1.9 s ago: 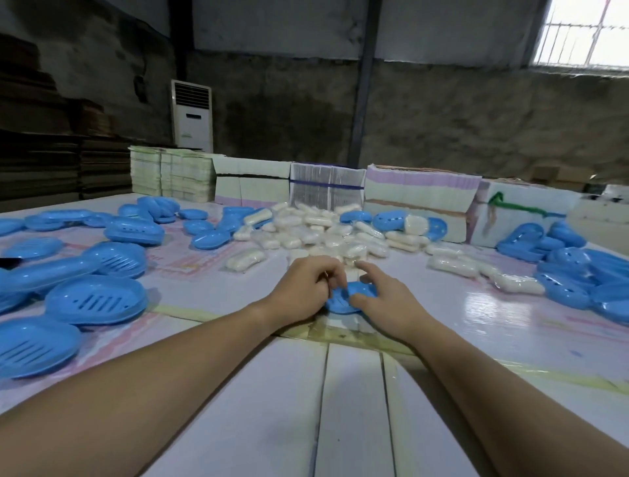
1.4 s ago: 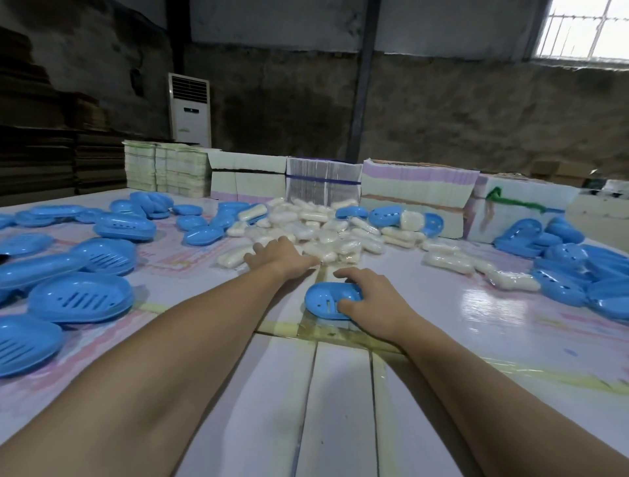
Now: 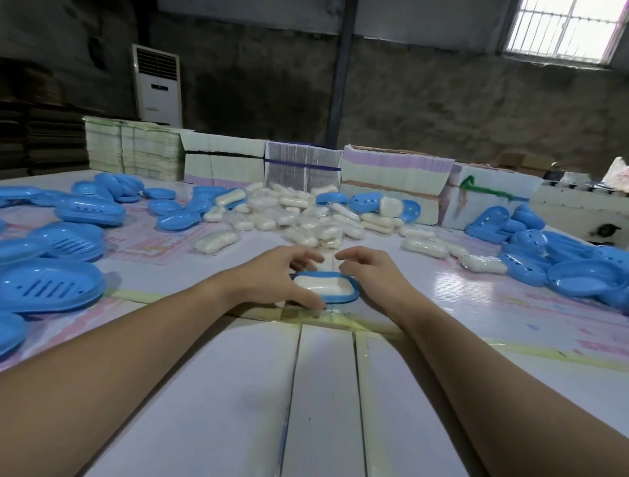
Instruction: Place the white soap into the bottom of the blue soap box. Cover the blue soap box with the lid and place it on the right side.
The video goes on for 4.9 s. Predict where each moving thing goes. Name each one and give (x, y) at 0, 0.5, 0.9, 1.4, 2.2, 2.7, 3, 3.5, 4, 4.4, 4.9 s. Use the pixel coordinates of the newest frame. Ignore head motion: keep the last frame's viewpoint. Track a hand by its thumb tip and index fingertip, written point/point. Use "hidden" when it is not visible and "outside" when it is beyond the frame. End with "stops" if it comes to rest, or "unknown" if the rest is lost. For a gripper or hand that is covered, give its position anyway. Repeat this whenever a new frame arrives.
blue slotted soap box base: (329, 298) (355, 313) (369, 320) (374, 318) (374, 317) (371, 315) (371, 314) (371, 317) (371, 318) (371, 320) (372, 301)
white wrapped soap bar: (324, 286) (355, 300) (372, 306) (371, 308) (371, 305) (362, 306) hidden hidden hidden hidden hidden
blue lid with heart holes: (524, 269) (524, 269) (515, 264) (505, 258) (407, 256) (373, 290) (373, 294) (374, 296) (373, 296) (372, 297) (373, 285)
left hand: (327, 301)/(328, 258) (355, 318)/(362, 274) (369, 326)/(374, 286) (370, 328)/(378, 288) (368, 329)/(361, 271) (371, 321)/(367, 273) (366, 314)/(362, 276) (367, 319)/(366, 275) (368, 321)/(364, 276) (366, 318)/(360, 280) (364, 305)/(366, 271)
right hand: (342, 268)/(333, 259) (390, 259)/(381, 248) (483, 265)/(497, 249) (492, 264)/(509, 264) (413, 256)/(412, 244) (389, 304)/(375, 279) (377, 321)/(368, 277) (378, 309)/(367, 281) (376, 311)/(368, 283) (379, 325)/(371, 285) (376, 310)/(370, 267)

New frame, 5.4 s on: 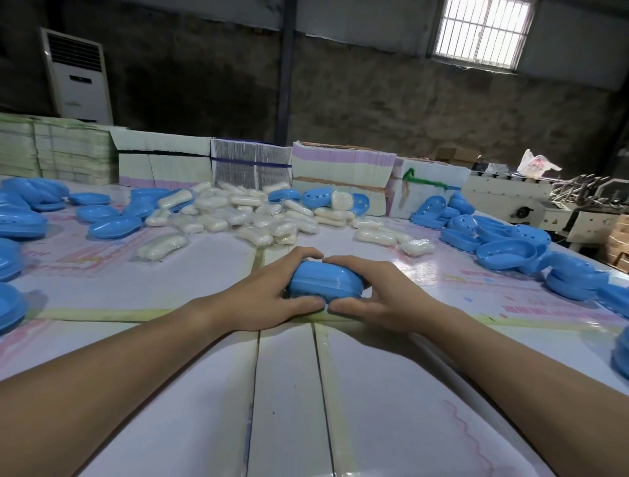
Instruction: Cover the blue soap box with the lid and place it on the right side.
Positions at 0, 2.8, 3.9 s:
blue slotted soap box base: (326, 290) hidden outside
blue lid with heart holes: (326, 274) hidden outside

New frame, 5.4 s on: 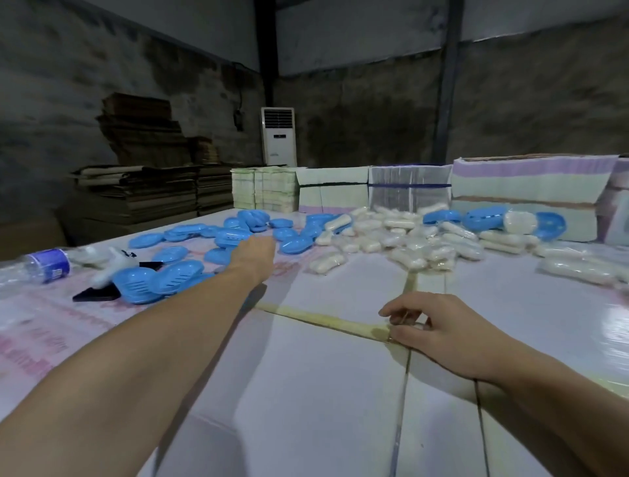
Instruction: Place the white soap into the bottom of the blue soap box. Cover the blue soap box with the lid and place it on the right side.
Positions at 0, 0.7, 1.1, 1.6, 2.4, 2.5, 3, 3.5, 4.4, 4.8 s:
blue slotted soap box base: hidden (451, 286) (469, 317) (481, 327) (480, 326) (480, 327) (483, 326) (480, 333) (481, 332) (499, 340)
white wrapped soap bar: outside outside outside outside (589, 294) (589, 290) (534, 277) (479, 319) (477, 318) (499, 327)
left hand: (260, 258)/(267, 255) (420, 290)/(420, 286) (461, 318)/(459, 282) (463, 327)/(475, 322) (466, 332)/(474, 328) (464, 330)/(474, 328) (463, 333)/(472, 314) (461, 331)/(460, 308) (461, 332)/(456, 312) (469, 333)/(474, 304)
right hand: (390, 327)/(377, 316) (481, 264)/(468, 256) (504, 286)/(497, 275) (592, 296)/(625, 282) (589, 307)/(592, 298) (575, 297)/(594, 291) (535, 285)/(537, 268) (508, 310)/(488, 293) (516, 309)/(510, 303) outside

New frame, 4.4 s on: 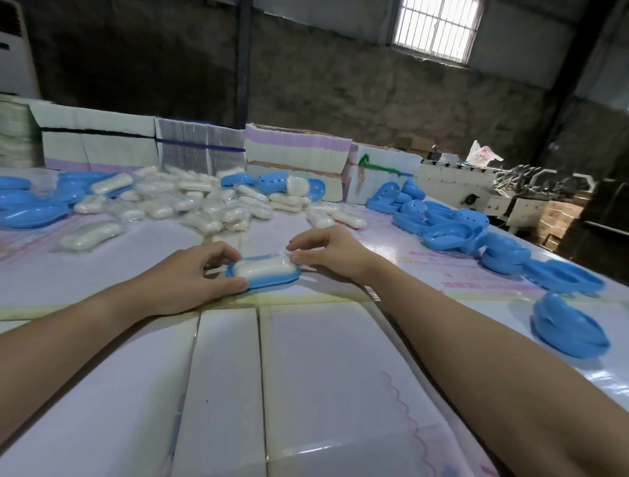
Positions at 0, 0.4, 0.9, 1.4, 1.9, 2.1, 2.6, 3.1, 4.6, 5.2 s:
blue slotted soap box base: (265, 278) (278, 282) (279, 282) (279, 281) (277, 284) (277, 285) (273, 284) (270, 286) (264, 268) (260, 268)
white wrapped soap bar: (263, 268) (281, 269) (288, 267) (277, 268) hidden hidden hidden hidden hidden hidden
blue lid with heart holes: (447, 236) (415, 230) (365, 221) (298, 209) (275, 263) (275, 265) (274, 264) (269, 266) (258, 250) (257, 243)
left hand: (248, 283)/(246, 265) (253, 282)/(260, 256) (254, 282)/(260, 251) (255, 284)/(261, 265) (252, 285)/(257, 251) (258, 287)/(259, 248) (259, 290)/(259, 245) (254, 289)/(261, 239) (252, 279)/(254, 246) (249, 273)/(249, 245)
right hand: (291, 254)/(287, 251) (413, 252)/(414, 248) (415, 246)/(413, 248) (329, 195)/(319, 178) (292, 246)/(293, 246) (293, 247)/(287, 241) (272, 273)/(266, 245) (270, 274)/(257, 244) (276, 270)/(268, 243) (269, 270)/(270, 244)

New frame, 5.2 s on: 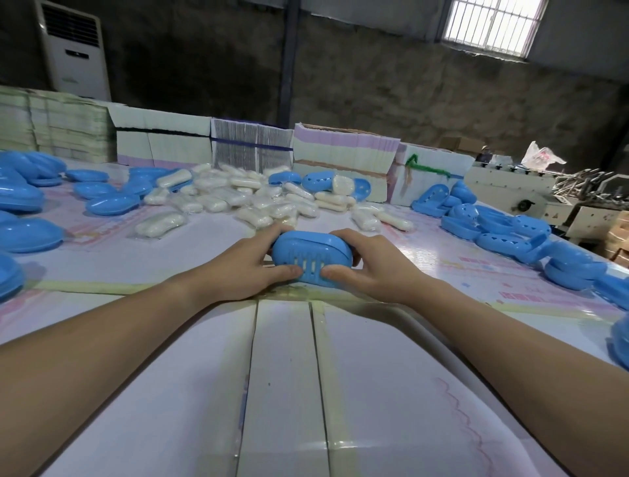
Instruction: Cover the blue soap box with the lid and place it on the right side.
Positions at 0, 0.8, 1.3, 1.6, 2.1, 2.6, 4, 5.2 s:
blue slotted soap box base: (312, 264) (310, 262) (317, 279) hidden hidden hidden hidden hidden
blue lid with heart holes: (313, 239) (312, 238) (313, 262) (316, 273) (314, 258) (314, 262) (307, 260) (311, 272)
left hand: (300, 268)/(302, 241) (303, 279)/(304, 245) (319, 271)/(325, 245) (321, 297)/(325, 254) (320, 274)/(316, 230) (319, 274)/(319, 241) (317, 271)/(316, 230) (320, 289)/(326, 248)
right hand: (321, 267)/(321, 241) (319, 283)/(320, 235) (332, 288)/(322, 248) (330, 281)/(319, 252) (326, 287)/(319, 233) (323, 267)/(324, 235) (318, 251)/(316, 234) (329, 294)/(319, 245)

